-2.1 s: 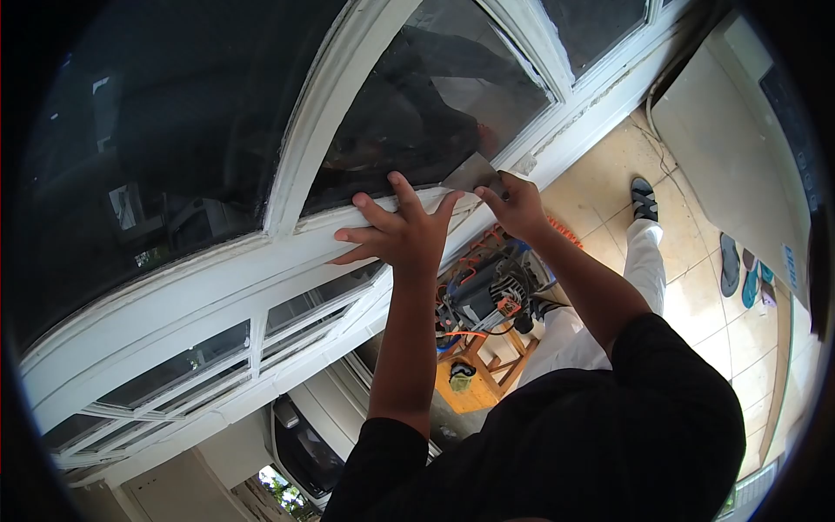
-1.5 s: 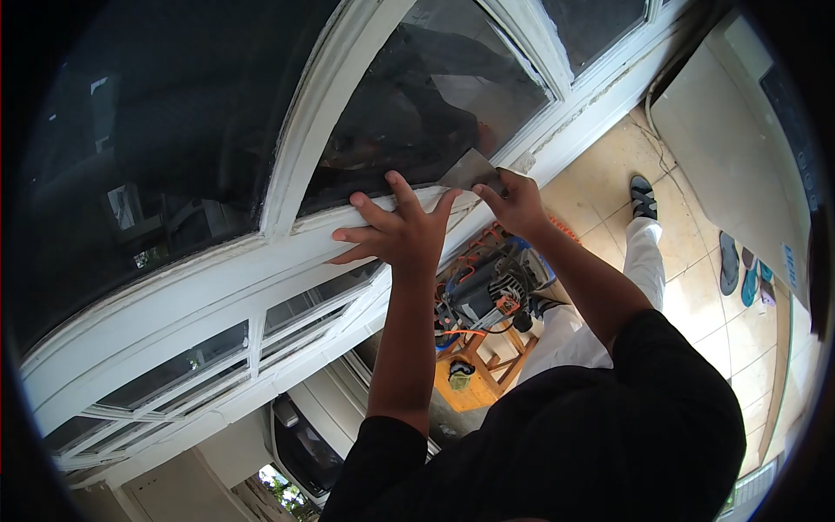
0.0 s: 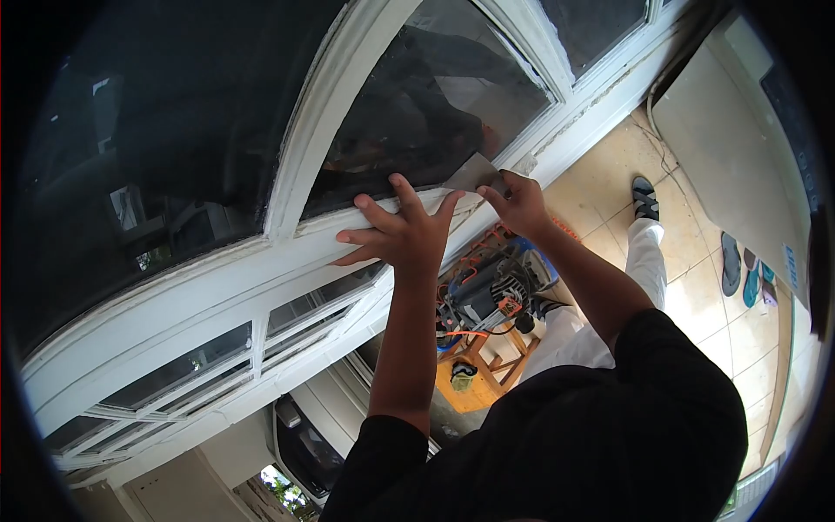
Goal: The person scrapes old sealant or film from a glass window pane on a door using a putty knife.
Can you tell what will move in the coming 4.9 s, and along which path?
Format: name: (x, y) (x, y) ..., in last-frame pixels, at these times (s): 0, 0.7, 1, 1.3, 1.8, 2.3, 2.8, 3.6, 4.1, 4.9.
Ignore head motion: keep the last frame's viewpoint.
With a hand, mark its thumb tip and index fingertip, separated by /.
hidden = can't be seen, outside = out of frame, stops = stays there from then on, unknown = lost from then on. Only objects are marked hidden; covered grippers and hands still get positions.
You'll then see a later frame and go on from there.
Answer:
metal putty knife: (481, 176) (486, 173) (484, 175) (480, 176) (485, 175) (479, 177) (582, 198) (537, 223) (456, 299) (530, 285)
right hand: (479, 190)/(489, 187) (486, 187)/(496, 186) (485, 188)/(498, 187) (484, 190)/(497, 189) (486, 190)/(501, 191) (481, 190)/(498, 190) (581, 213)/(597, 213) (552, 248)/(563, 242) (458, 330)/(458, 320) (516, 308)/(522, 298)

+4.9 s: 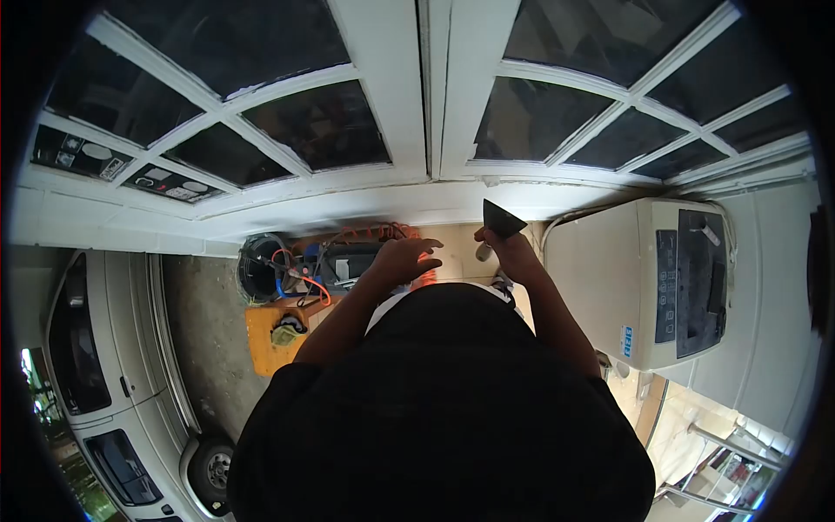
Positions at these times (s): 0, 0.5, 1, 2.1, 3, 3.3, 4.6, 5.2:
metal putty knife: (502, 224) (394, 260) (407, 300) (583, 261) (617, 270) (611, 286) (625, 299) (625, 326)
olive green cloth: (284, 334) (284, 334) (288, 332) (481, 190) (494, 149) (487, 160) (532, 121) (579, 139)
left hand: (439, 264)/(438, 244) (294, 320)/(291, 316) (300, 343)/(294, 338) (462, 182)/(464, 185) (483, 129)/(483, 133) (484, 144)/(479, 146) (526, 87)/(527, 92) (584, 133)/(579, 129)
right hand: (488, 232)/(481, 236) (384, 277)/(398, 278) (397, 313)/(411, 314) (573, 272)/(569, 279) (606, 277)/(598, 284) (600, 294)/(594, 301) (614, 305)/(608, 310) (612, 333)/(608, 337)

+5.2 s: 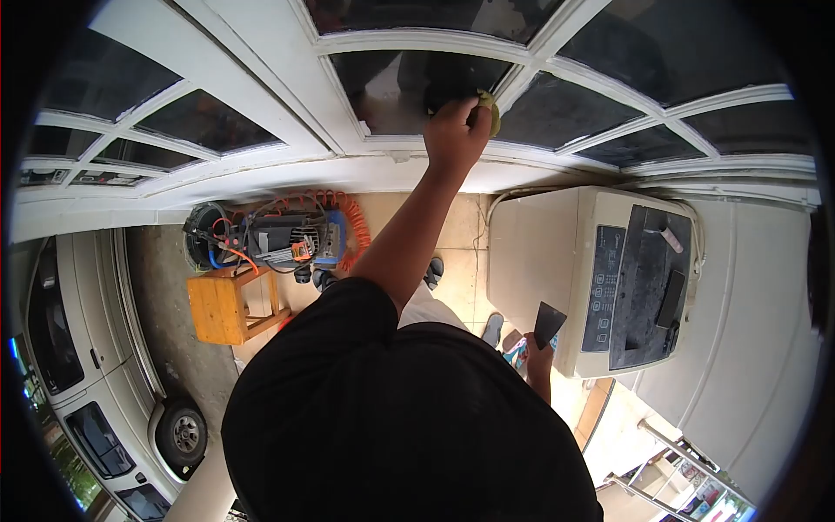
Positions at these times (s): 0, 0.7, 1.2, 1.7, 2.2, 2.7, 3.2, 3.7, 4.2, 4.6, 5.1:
metal putty knife: (547, 328) (545, 313) (552, 324) (552, 337) (539, 330) (482, 309) (411, 282) (336, 252) (310, 232) (325, 211) (375, 196)
olive green cloth: (484, 112) (445, 124) (429, 118) (415, 130) (409, 169) (444, 177) (227, 287) (217, 310) stops
left hand: (485, 106)/(479, 100) (418, 104)/(412, 102) (424, 120)/(415, 120) (382, 115)/(375, 116) (385, 156)/(382, 158) (393, 171)/(394, 173) (199, 293)/(199, 292) (195, 335)/(191, 339) (261, 326)/(261, 326) (278, 217)/(279, 204) (245, 145)/(251, 180)
right hand: (529, 333)/(525, 336) (528, 317)/(526, 321) (534, 328)/(532, 331) (534, 343)/(533, 347) (523, 336)/(524, 339) (476, 372)/(481, 373) (415, 357)/(426, 357) (332, 268)/(347, 267) (302, 257)/(314, 229) (332, 239)/(338, 196) (373, 226)/(396, 181)

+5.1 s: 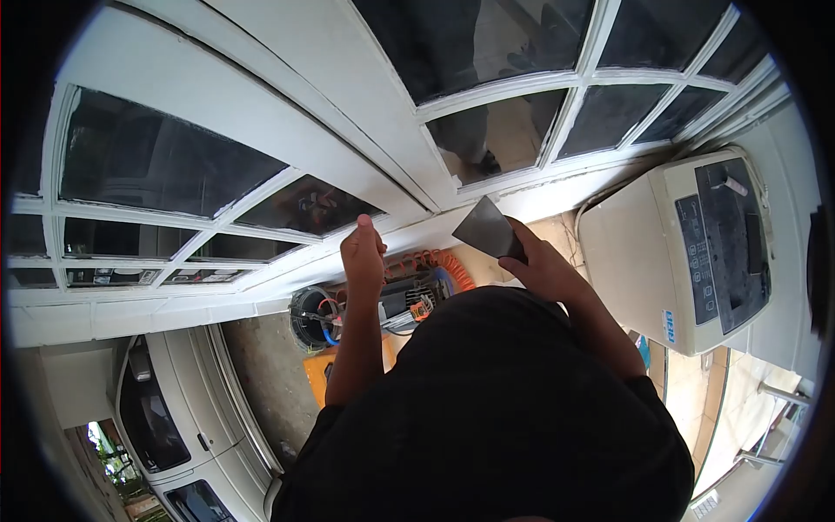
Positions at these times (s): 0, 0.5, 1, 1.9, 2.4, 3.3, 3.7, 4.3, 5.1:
metal putty knife: (497, 236) (494, 252) (441, 298) (472, 243) (437, 291) (382, 331) (402, 325) (474, 295) (460, 289)
left hand: (367, 218)/(380, 249) (361, 251)/(363, 242) (398, 308)/(382, 310) (436, 368)/(372, 301) (397, 319)/(363, 268) (343, 354)/(360, 358) (302, 354)/(317, 357) (423, 273)/(420, 279) (428, 289)/(423, 296)
right hand: (505, 263)/(510, 219) (479, 269)/(462, 279) (444, 343)/(440, 335) (470, 299)/(472, 274) (467, 341)/(458, 326) (422, 339)/(420, 321) (431, 342)/(429, 321) (512, 309)/(511, 289) (496, 291)/(487, 277)

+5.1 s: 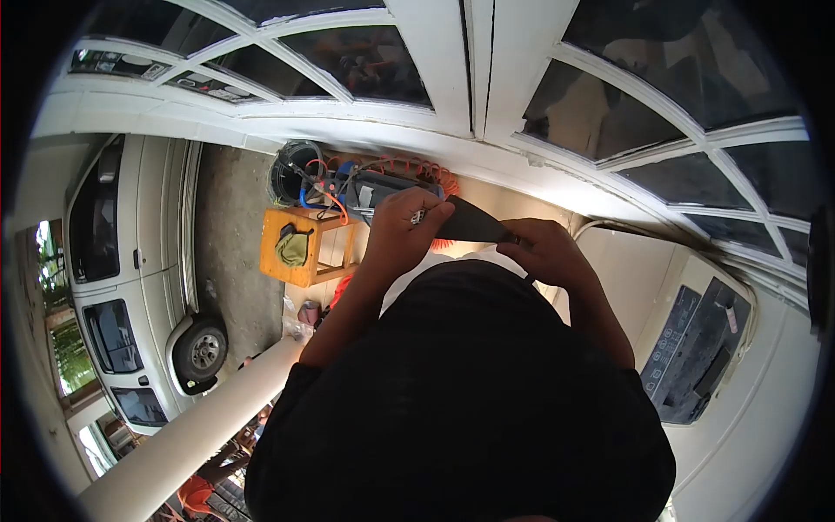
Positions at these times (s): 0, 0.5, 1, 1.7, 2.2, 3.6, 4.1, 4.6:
metal putty knife: (479, 226) (380, 222) (526, 174) (528, 145) stops
left hand: (452, 208)/(442, 211) (369, 207)/(370, 206) (493, 166)/(503, 116) (508, 128)/(537, 96) (509, 127)/(539, 98) stops
right hand: (508, 248)/(506, 230) (383, 236)/(390, 235) (525, 172)/(515, 180) (529, 142)/(521, 152) (530, 138)/(523, 149) stops

